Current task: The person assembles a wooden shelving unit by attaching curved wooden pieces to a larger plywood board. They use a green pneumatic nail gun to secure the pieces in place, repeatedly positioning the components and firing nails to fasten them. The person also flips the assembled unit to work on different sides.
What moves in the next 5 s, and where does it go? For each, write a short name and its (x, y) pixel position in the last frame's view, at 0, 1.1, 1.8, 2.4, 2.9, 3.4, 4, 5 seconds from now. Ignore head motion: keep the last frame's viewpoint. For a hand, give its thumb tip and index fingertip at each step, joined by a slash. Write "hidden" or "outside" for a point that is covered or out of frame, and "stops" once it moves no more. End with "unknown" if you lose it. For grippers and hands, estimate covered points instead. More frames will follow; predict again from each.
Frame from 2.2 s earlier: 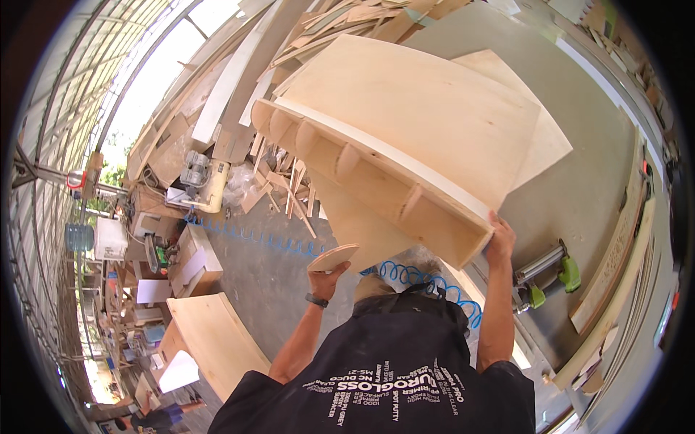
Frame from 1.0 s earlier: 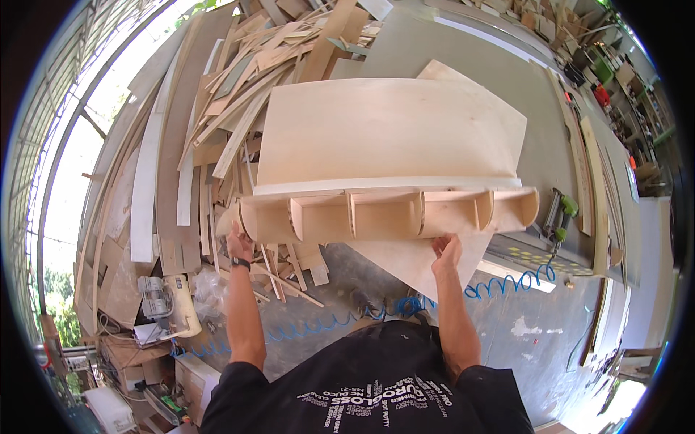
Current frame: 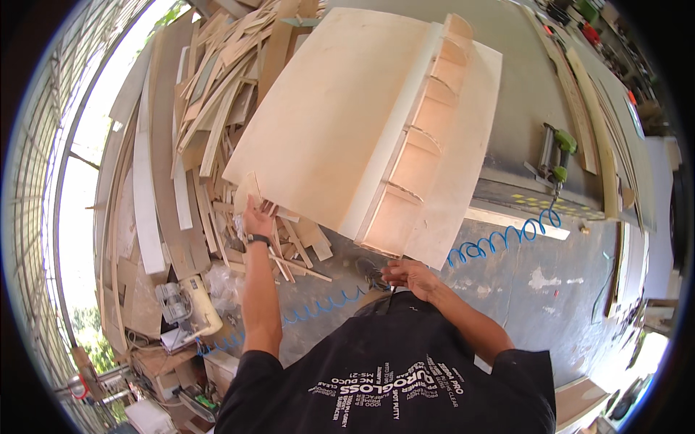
plywood panel with curved ribs: (347, 125) (395, 124) (404, 134) (392, 129) stops
quarter-round wooden piece: (247, 193) (342, 236) (511, 217) (493, 208) (493, 211) (489, 214) stops
left hand: (248, 198)/(259, 195) (355, 243)/(351, 238) (441, 232)/(443, 215) (432, 227)/(434, 210) (431, 227)/(433, 211) (429, 228)/(430, 211) stops
right hand: (394, 267)/(388, 265) (484, 238)/(492, 229) (504, 226)/(505, 220) (490, 224)/(491, 216) (489, 223)/(490, 216) (486, 227)/(489, 217) stops

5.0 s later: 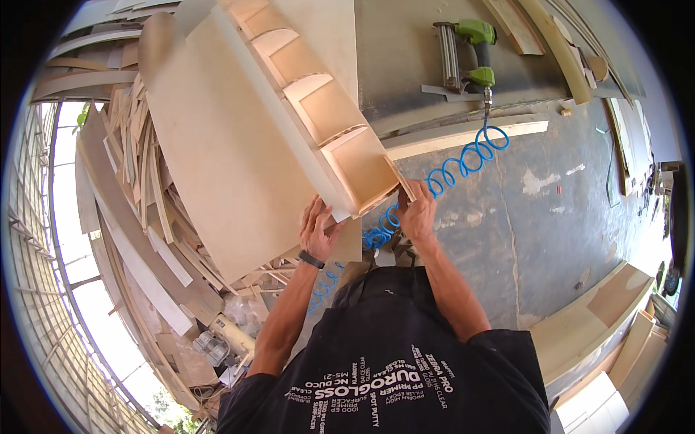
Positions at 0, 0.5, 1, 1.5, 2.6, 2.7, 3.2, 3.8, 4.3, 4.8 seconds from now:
plywood panel with curved ribs: (261, 136) (262, 136) (260, 137) (261, 134) (260, 131) (259, 130) (255, 129) (256, 125) (257, 127) (249, 116)
quarter-round wooden piece: (400, 179) (401, 176) (401, 176) (399, 175) (400, 157) (401, 147) (398, 133) (399, 133) (398, 134) (411, 114)
left hand: (341, 220)/(330, 207) (341, 219)/(331, 204) (342, 218)/(331, 204) (341, 219)/(331, 203) (344, 208)/(333, 192) (346, 201)/(334, 185) (349, 190)/(336, 176) stops
right hand: (405, 196)/(403, 179) (404, 190)/(403, 179) (400, 188)/(402, 180) (399, 189)/(402, 181) (399, 173)/(404, 167) (400, 162)/(404, 157) (404, 146)/(405, 144) (401, 149)/(405, 143) (400, 149)/(403, 142) (423, 116)/(424, 113)

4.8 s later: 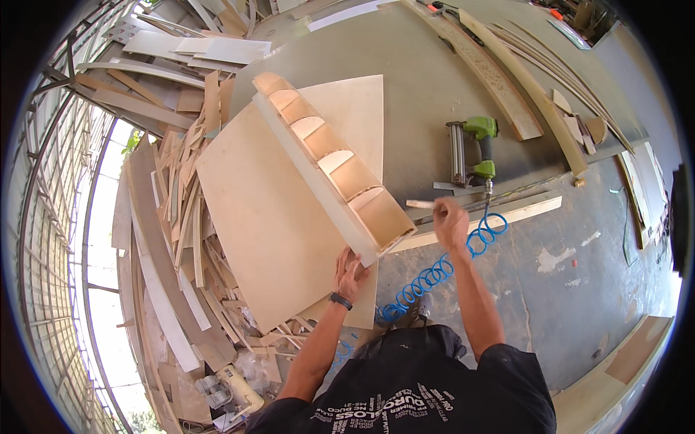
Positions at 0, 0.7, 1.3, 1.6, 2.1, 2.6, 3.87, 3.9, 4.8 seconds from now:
plywood panel with curved ribs: (295, 193) (291, 198) (289, 205) (286, 208) (286, 213) (284, 213) (286, 213) (286, 212) (288, 206)
quarter-round wooden piece: (424, 204) (416, 149) stops
green pneumatic nail gun: (475, 149) (476, 145) (523, 185) (469, 276) (401, 286) (389, 281) (398, 280) (399, 280) (493, 264)
left hand: (368, 268)/(359, 254) (369, 270)/(361, 258) (369, 269)/(362, 254) (362, 268)/(363, 252) (356, 264)/(367, 249) (354, 266)/(368, 251) (352, 265)/(370, 250) (352, 265)/(370, 250) (380, 271)/(384, 272)
right hand: (434, 205)/(434, 203) (485, 151)/(499, 152) (512, 202)/(513, 196) (461, 291)/(467, 287) (406, 304)/(415, 301) (403, 298)/(411, 295) (411, 293)/(420, 290) (411, 293)/(420, 290) (495, 261)/(500, 253)

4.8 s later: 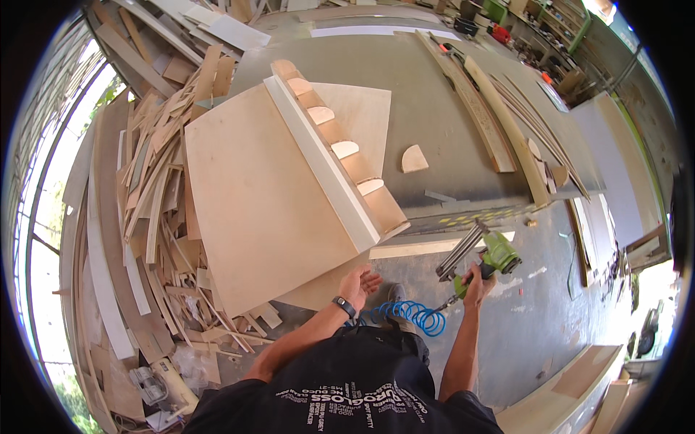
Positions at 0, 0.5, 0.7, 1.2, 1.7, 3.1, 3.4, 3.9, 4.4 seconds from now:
plywood panel with curved ribs: (285, 184) (278, 178) (277, 180) (272, 185) (271, 182) (293, 84) (343, 104) (348, 179) (346, 184)
green pneumatic nail gun: (481, 257) (486, 187) (486, 181) stops
left hand: (366, 263)/(367, 265) (353, 237)/(355, 242) (350, 240)/(351, 242) (341, 249)/(340, 248) (322, 258)/(317, 259) (238, 178)/(229, 169) (233, 205)/(231, 179) (301, 270)/(304, 244) (270, 195)/(262, 202)
right hand: (473, 263)/(476, 257) (483, 184)/(483, 187) (483, 176)/(482, 180) (488, 183)/(494, 188) (336, 203)/(348, 178) (408, 106)/(370, 102) (498, 57)/(449, 58) (472, 194)/(464, 187) (472, 207)/(467, 206)

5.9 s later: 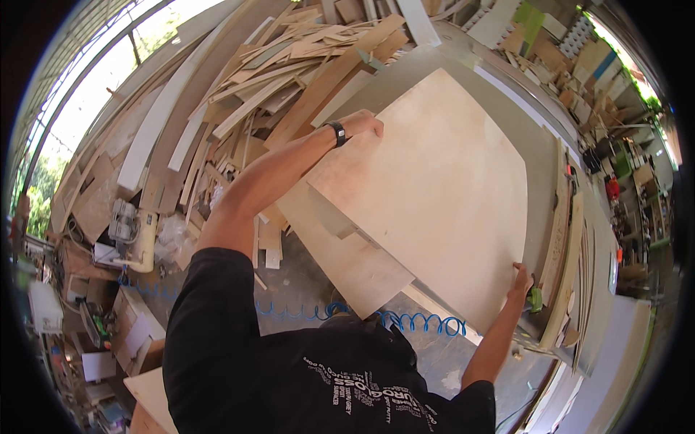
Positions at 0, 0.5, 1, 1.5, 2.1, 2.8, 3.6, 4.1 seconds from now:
plywood panel with curved ribs: (432, 190) (408, 198) (421, 193) (421, 194) (426, 195) (417, 187) (417, 190) (415, 199)
green pneumatic nail gun: (534, 297) (534, 297) (534, 297) (534, 297) (534, 297) (524, 295) (515, 292) (516, 291)
left hand: (383, 131)/(377, 133) (331, 157)/(330, 148) (283, 207)/(268, 213) (302, 208)/(308, 210) (306, 210)/(312, 211) (297, 200)/(297, 201) (294, 210)/(290, 211) (305, 311)/(309, 311)
right hand: (516, 264)/(514, 265) (462, 271)/(463, 272) (455, 297)/(464, 294) (454, 305)/(458, 303) (488, 327)/(489, 328) (508, 297)/(511, 309) (510, 295)/(509, 305) (489, 335)/(482, 337)

